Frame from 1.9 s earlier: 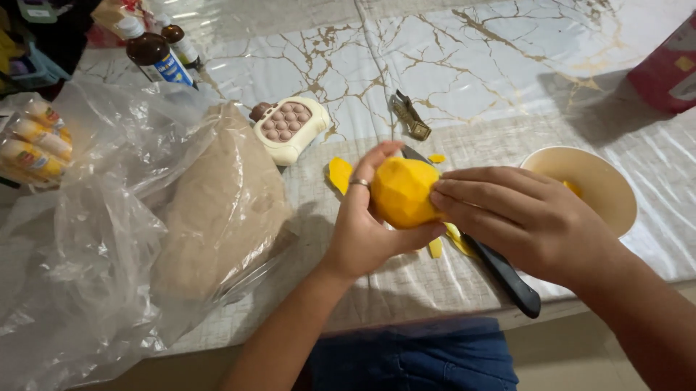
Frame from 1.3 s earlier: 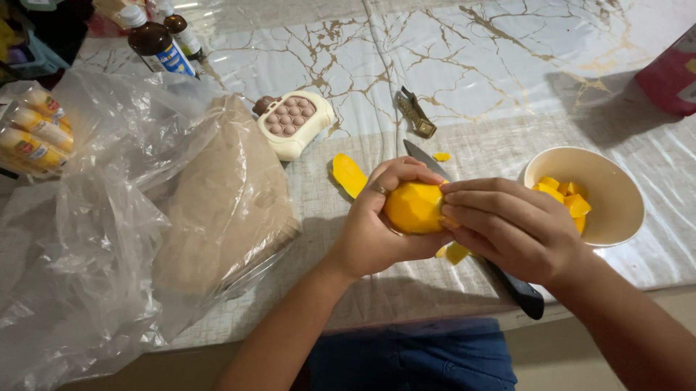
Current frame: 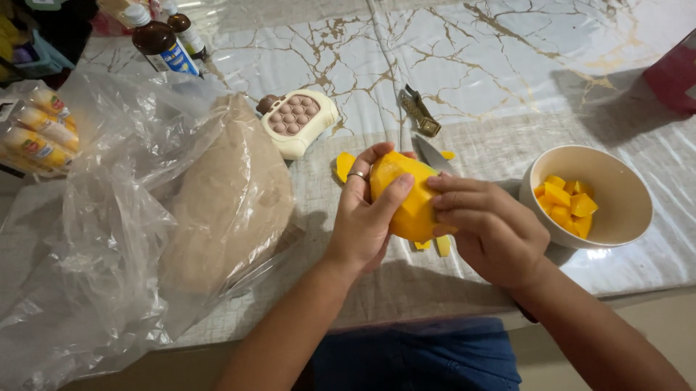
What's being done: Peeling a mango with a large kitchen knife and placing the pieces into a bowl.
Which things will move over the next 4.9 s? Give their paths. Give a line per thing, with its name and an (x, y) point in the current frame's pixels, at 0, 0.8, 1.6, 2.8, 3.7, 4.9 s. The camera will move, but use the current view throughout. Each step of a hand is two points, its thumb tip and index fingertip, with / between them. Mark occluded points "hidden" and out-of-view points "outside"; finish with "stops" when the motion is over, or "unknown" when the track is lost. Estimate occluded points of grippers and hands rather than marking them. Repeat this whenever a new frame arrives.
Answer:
peeled mango: (408, 197) (411, 197) (406, 188) (411, 179) (370, 177) (386, 179)
large black-handled kitchen knife: (435, 160) (435, 160) (435, 160) (435, 160) (480, 225) (431, 220)
left hand: (403, 179)/(393, 149) (403, 178)/(376, 136) (419, 200)/(401, 163) (404, 179)/(391, 133) (351, 155)/(344, 147) (374, 164)/(361, 146)
right hand: (436, 211)/(446, 212) (457, 184)/(456, 192) (446, 187)/(445, 187) (466, 189)/(454, 160) (495, 286)/(497, 243) (460, 274)/(445, 236)

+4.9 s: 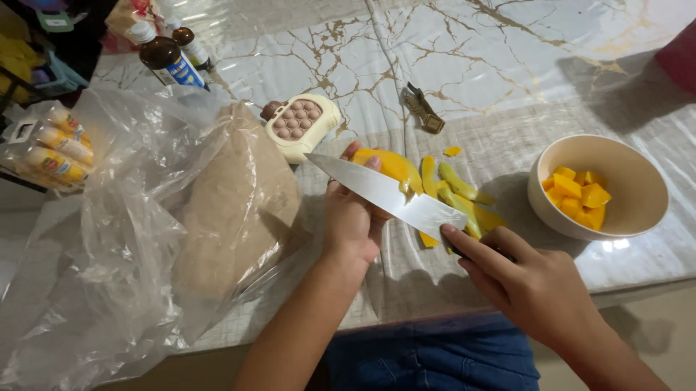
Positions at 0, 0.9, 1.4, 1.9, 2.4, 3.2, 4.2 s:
peeled mango: (386, 177) (394, 173) (406, 188) (393, 192) (398, 199) (417, 209) (411, 223)
large black-handled kitchen knife: (430, 215) (432, 215) (426, 215) (414, 236) (409, 244) (424, 254) (428, 249)
left hand: (372, 163)/(360, 145) (381, 164)/(377, 133) (404, 179)/(399, 137) (378, 163)/(393, 167) (391, 173)/(391, 164) (410, 182)/(415, 172) (406, 177)/(421, 182)
right hand: (463, 268)/(446, 230) (476, 273)/(458, 235) (470, 274)/(457, 236) (462, 283)/(432, 251) (465, 297)/(436, 261) (492, 303)/(465, 266) (493, 301)/(466, 258)

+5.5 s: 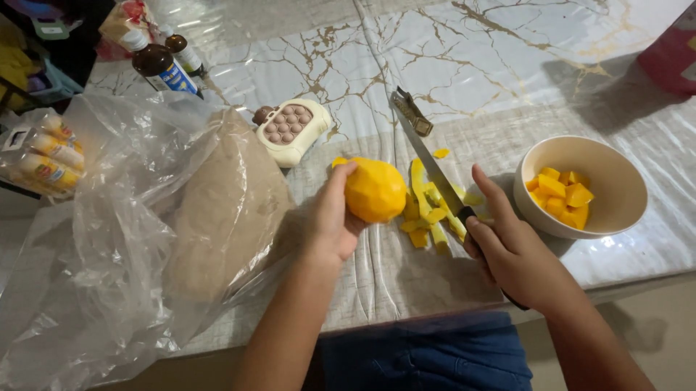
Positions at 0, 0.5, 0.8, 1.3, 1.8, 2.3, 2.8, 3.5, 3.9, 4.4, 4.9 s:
peeled mango: (374, 190) (413, 219) (408, 231) (401, 237) (445, 231) (472, 255) (468, 233) (578, 177) (586, 183) (582, 174) (585, 164)
large black-handled kitchen knife: (451, 198) (466, 172) (452, 185) (426, 265) (467, 253) (477, 246) (502, 226) (581, 229) (588, 221) (594, 201) (596, 183)
left hand: (348, 165)/(362, 166) (403, 206)/(396, 182) (379, 204)/(398, 199) (371, 210)/(390, 203) (475, 281)/(434, 194) (491, 309)/(470, 211) (496, 278)/(464, 193) (610, 238)/(573, 131) (619, 239)/(580, 136) (614, 221)/(567, 135) (621, 202)/(582, 130)
right hand: (472, 228)/(475, 175) (435, 244)/(461, 200) (426, 255)/(453, 208) (464, 326)/(452, 283) (502, 317)/(493, 274) (506, 305)/(500, 257) (499, 267)/(507, 211) (638, 300)/(623, 260) (632, 285)/(619, 242) (630, 263)/(623, 218) (624, 245)/(614, 205)

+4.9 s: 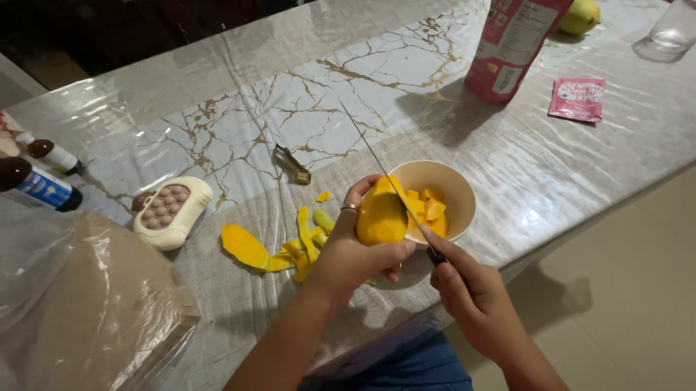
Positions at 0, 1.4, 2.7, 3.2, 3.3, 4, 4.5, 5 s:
peeled mango: (383, 213) (396, 232) (318, 241) (214, 235) (193, 243) (241, 315) (255, 308) (246, 312)
large black-handled kitchen knife: (413, 220) (418, 204) (479, 171) (434, 173) (408, 193) (380, 223) (291, 357) (295, 337)
cream bowl of mango pieces: (428, 202) (428, 202) (428, 202) (393, 218) (364, 233) (282, 281) stops
left hand: (407, 245)/(381, 181) (421, 272)/(398, 200) (339, 267)/(314, 217) (227, 243)/(219, 215) (197, 246)/(202, 227) (208, 307)/(249, 292) (219, 302)/(249, 282) (269, 359)/(252, 280)
right hand: (444, 272)/(431, 236) (433, 238)/(431, 202) (458, 195)/(477, 169) (427, 219)/(431, 185) (403, 238)/(409, 195) (395, 274)/(389, 237) outside/(301, 346) (336, 382)/(306, 324)

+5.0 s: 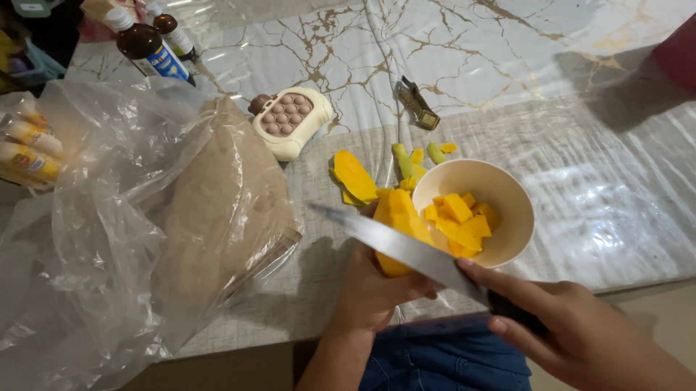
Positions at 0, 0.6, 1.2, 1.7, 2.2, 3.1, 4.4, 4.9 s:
peeled mango: (400, 232) (405, 237) (422, 265) (414, 270) (418, 270) (407, 251) (414, 260) (410, 268)
large black-handled kitchen knife: (448, 270) (450, 277) (445, 268) (442, 257) (441, 254) (556, 214) (453, 259) (443, 265)
left hand: (430, 284)/(401, 203) (435, 289)/(400, 210) (442, 288)/(415, 216) (438, 278)/(416, 229) (445, 282)/(416, 219) (437, 265)/(400, 223) (459, 276)/(429, 228) (451, 286)/(425, 236)
right hand: (493, 326)/(464, 262) (503, 332)/(468, 267) (493, 317)/(465, 254) (479, 311)/(463, 250) (477, 312)/(465, 251) (591, 250)/(556, 233) (484, 319)/(471, 256) (476, 325)/(466, 266)

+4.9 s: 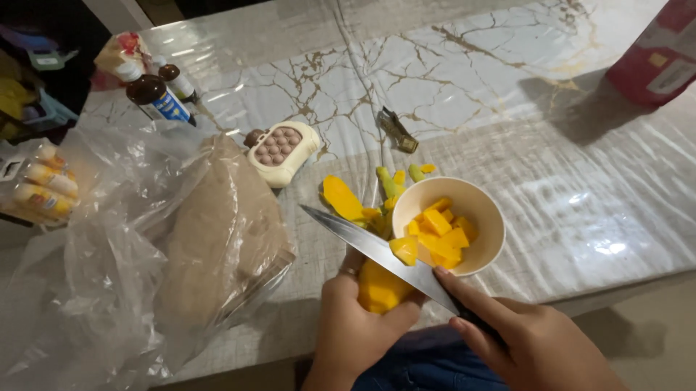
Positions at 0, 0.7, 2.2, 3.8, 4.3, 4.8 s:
peeled mango: (386, 281) (406, 281) (375, 277) (360, 275) (374, 280) (380, 271)
large black-handled kitchen knife: (420, 277) (430, 259) (484, 254) (512, 223) stops
left hand: (423, 295)/(399, 250) (438, 300)/(415, 265) (393, 283)/(378, 255) (372, 280)/(356, 253) (391, 290)/(372, 259) (410, 300)/(379, 254)
right hand: (455, 333)/(442, 277) (456, 311)/(441, 265) (506, 275)/(492, 241) unknown

